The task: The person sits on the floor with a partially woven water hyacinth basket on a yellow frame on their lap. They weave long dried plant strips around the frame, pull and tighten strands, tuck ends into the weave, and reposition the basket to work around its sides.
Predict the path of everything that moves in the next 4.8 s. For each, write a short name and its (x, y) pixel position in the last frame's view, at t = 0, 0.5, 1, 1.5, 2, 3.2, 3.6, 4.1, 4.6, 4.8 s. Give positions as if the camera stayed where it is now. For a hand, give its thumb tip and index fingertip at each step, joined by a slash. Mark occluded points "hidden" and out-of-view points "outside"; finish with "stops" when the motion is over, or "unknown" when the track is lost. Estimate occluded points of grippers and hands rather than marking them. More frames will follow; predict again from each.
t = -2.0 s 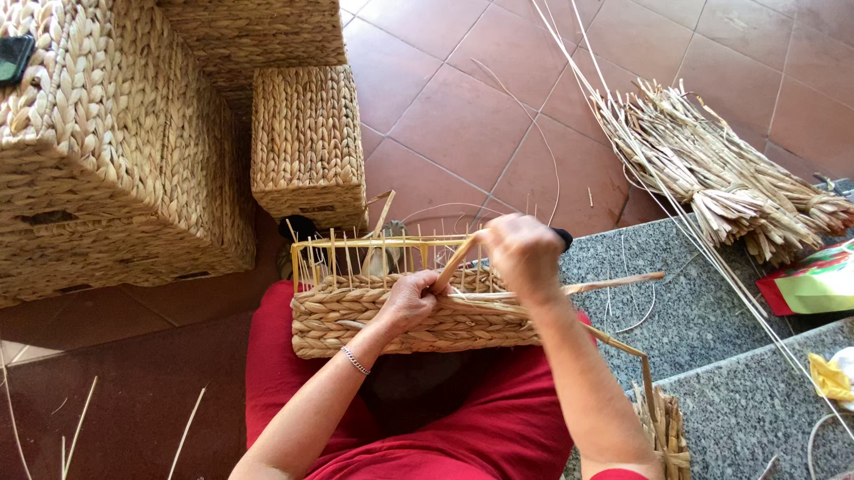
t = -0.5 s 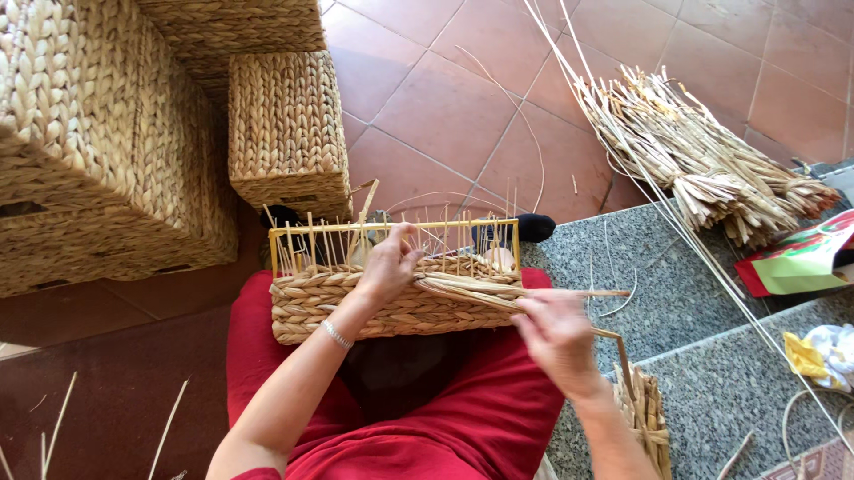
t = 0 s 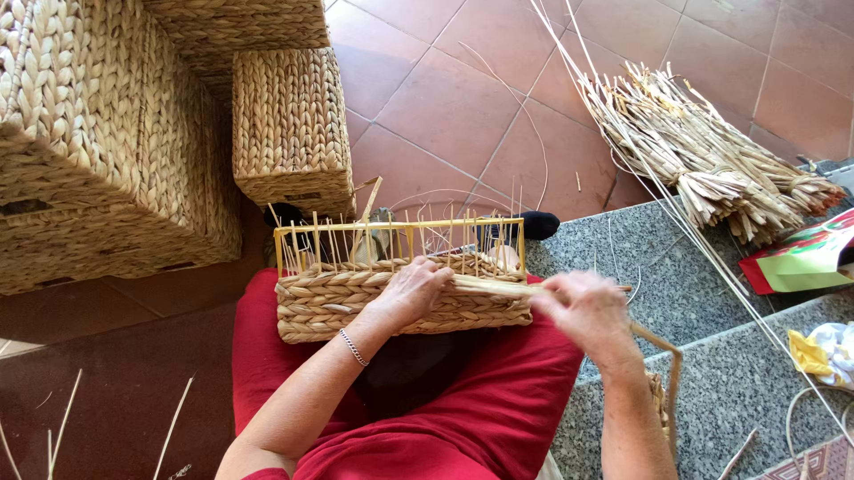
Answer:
left hand: (433, 292)/(445, 278) (435, 262)/(427, 249) (446, 282)/(450, 272) (441, 282)/(441, 277) (446, 261)/(439, 256) (454, 274)/(452, 269) (445, 267)/(440, 259) (449, 290)/(456, 265) (442, 291)/(444, 285) (442, 285)/(442, 282)
right hand: (533, 304)/(541, 297) (448, 254)/(450, 236) (464, 289)/(452, 278) (454, 269)/(476, 257) (560, 307)/(583, 318) (503, 247)/(494, 238) (461, 256)/(463, 241) (457, 298)/(451, 289) (463, 277)/(480, 267) (461, 275)/(477, 267)

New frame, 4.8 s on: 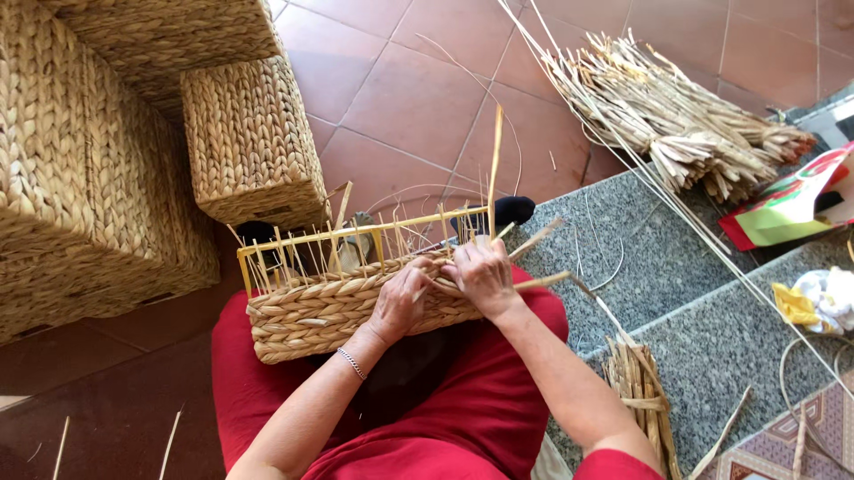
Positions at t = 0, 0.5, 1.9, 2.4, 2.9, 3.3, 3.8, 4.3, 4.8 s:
left hand: (426, 281)/(425, 278) (431, 258)/(423, 242) (450, 258)/(450, 250) (457, 269)/(451, 248) (444, 287)/(443, 283) (446, 254)/(441, 242) (453, 257)/(461, 246) (468, 289)/(468, 275) (466, 281)/(465, 269)
right hand: (444, 268)/(459, 259) (536, 275)/(554, 277) (504, 248)/(511, 246) (467, 255)/(473, 250) (458, 258)/(477, 255) (485, 269)/(496, 265) (482, 298)/(496, 294) (480, 257)/(483, 252) (484, 263)/(488, 254)

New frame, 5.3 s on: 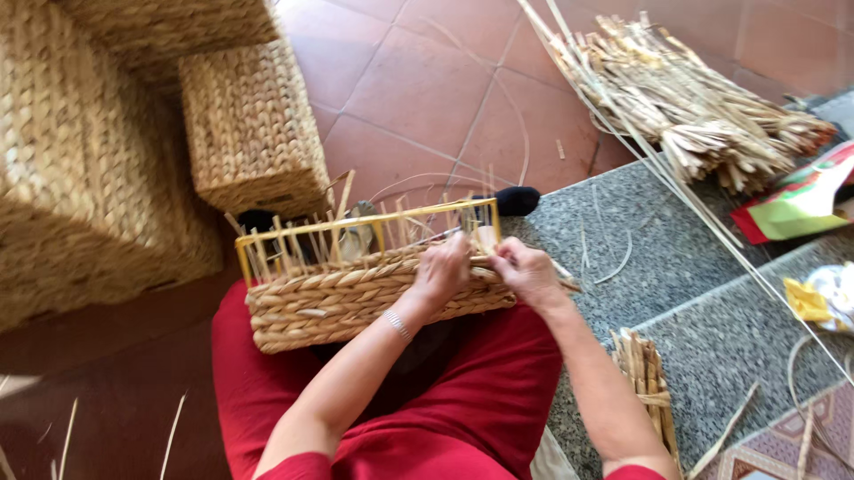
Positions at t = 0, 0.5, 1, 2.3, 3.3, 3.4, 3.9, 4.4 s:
partly woven basket on yellow frame: (376, 275) (383, 272) (403, 273) (363, 273) stops
left hand: (467, 247)/(467, 247) (297, 278)/(282, 260) (287, 253)/(273, 239) (459, 286)/(459, 286) (467, 323)/(470, 308) (469, 325)/(455, 310) (460, 305)/(464, 296) (471, 286)/(469, 244)
right hand: (491, 257)/(500, 254) (495, 250)/(511, 255) (512, 283)/(525, 295) (519, 335)/(524, 334) (517, 274)/(523, 276) (529, 265)/(534, 260) (474, 297)/(494, 294) (508, 323)/(512, 318)

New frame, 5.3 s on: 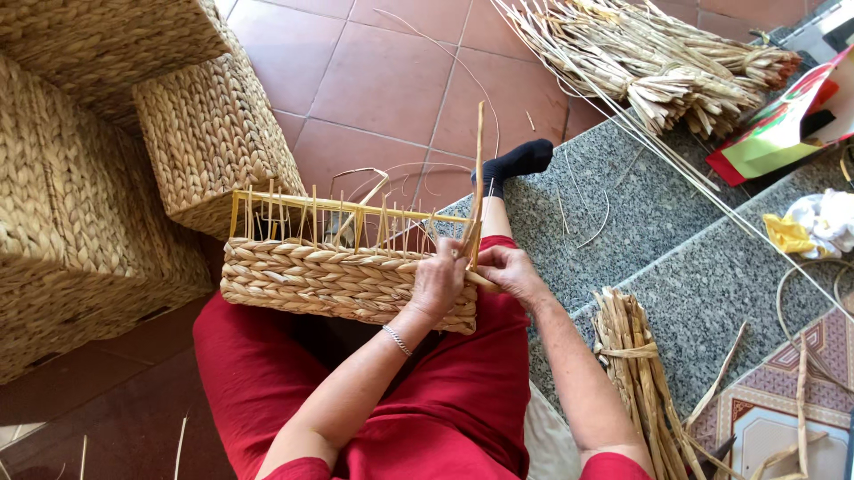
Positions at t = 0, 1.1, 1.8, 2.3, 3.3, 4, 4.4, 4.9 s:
partly woven basket on yellow frame: (351, 264) (353, 265) (353, 264) (347, 265) (436, 274) (438, 271) stops
left hand: (466, 253)/(459, 241) (494, 273)/(475, 281) (497, 256)/(477, 273) (479, 251)/(466, 261) (356, 273)/(340, 258) (397, 301)/(394, 277) (382, 285)/(391, 268) (382, 296)/(376, 288)
right hand: (474, 265)/(471, 257) (542, 273)/(526, 271) (538, 288)/(538, 289) (517, 264)/(524, 274) (515, 293)/(533, 289) (446, 275)/(438, 268) (469, 265)/(472, 267) (438, 292)/(455, 276)

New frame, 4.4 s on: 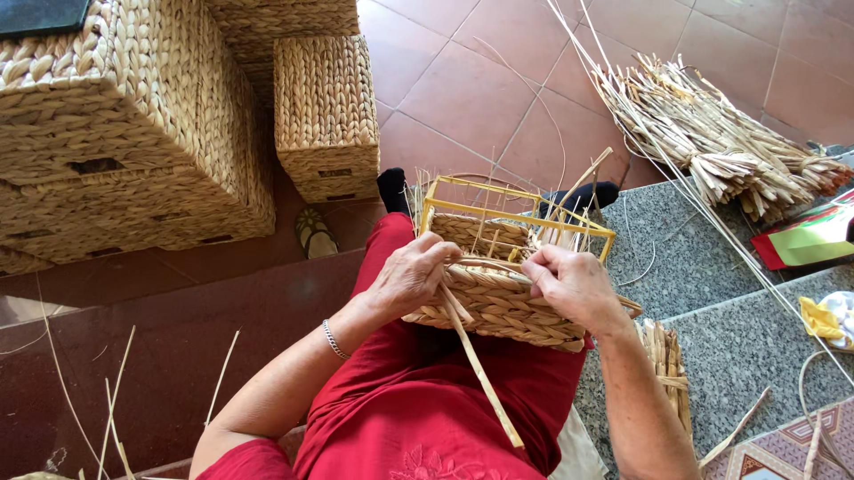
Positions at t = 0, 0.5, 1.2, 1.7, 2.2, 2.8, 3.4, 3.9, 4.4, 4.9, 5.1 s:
partly woven basket on yellow frame: (503, 264) (500, 261) (502, 260) (502, 265) (501, 266) (492, 266) (442, 271) (433, 263) (477, 267) (495, 263) (496, 263)
long dried water hyacinth strip: hidden hidden hidden hidden hidden hidden hidden outside (613, 352) (568, 339) (568, 334)
left hand: (443, 266)/(456, 253) (443, 274)/(441, 265) (446, 259)/(442, 238) (442, 281)/(452, 270) (454, 278)/(456, 268) (439, 282)/(438, 278) (400, 263)/(395, 259) (385, 260)/(382, 252) (419, 286)/(422, 275) (433, 319)/(435, 306) (435, 321)/(438, 308)
right hand: (527, 268)/(527, 272) (493, 285)/(510, 276) (459, 326)/(470, 292) (470, 286)/(479, 254) (459, 302)/(455, 284) (468, 274)/(477, 272) (615, 342)/(618, 341) (642, 461)/(652, 467) (582, 341)/(595, 337) (464, 301)/(479, 297) (463, 300)/(480, 297)

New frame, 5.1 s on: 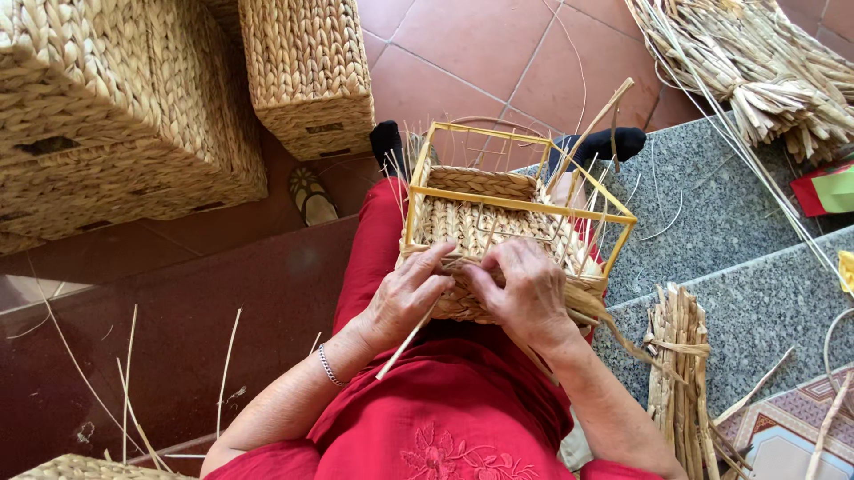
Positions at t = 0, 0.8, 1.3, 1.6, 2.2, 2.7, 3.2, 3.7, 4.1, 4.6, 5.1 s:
long dried water hyacinth strip: (584, 305) (583, 308) (630, 274) (583, 301) (537, 328) (561, 348) (570, 327) (599, 250) (561, 192) (584, 209) (538, 166)
left hand: (442, 292)/(445, 280) (464, 255)/(466, 229) (474, 273)/(478, 242) (483, 281)/(471, 271) (461, 268)/(462, 267) (473, 250)/(473, 213) (455, 266)/(483, 245) (477, 279)/(482, 264) (474, 257)/(467, 241) (479, 260)/(480, 239) (471, 251)/(470, 239)
right hand: (471, 270)/(490, 268) (501, 314)/(510, 306) (519, 246)/(531, 237) (503, 247)/(515, 242) (492, 260)/(519, 270) (655, 329)/(693, 322) (574, 337)/(581, 328) (605, 252)/(615, 260) (506, 260)/(506, 252) (496, 254)/(496, 244) (485, 253)/(493, 249)

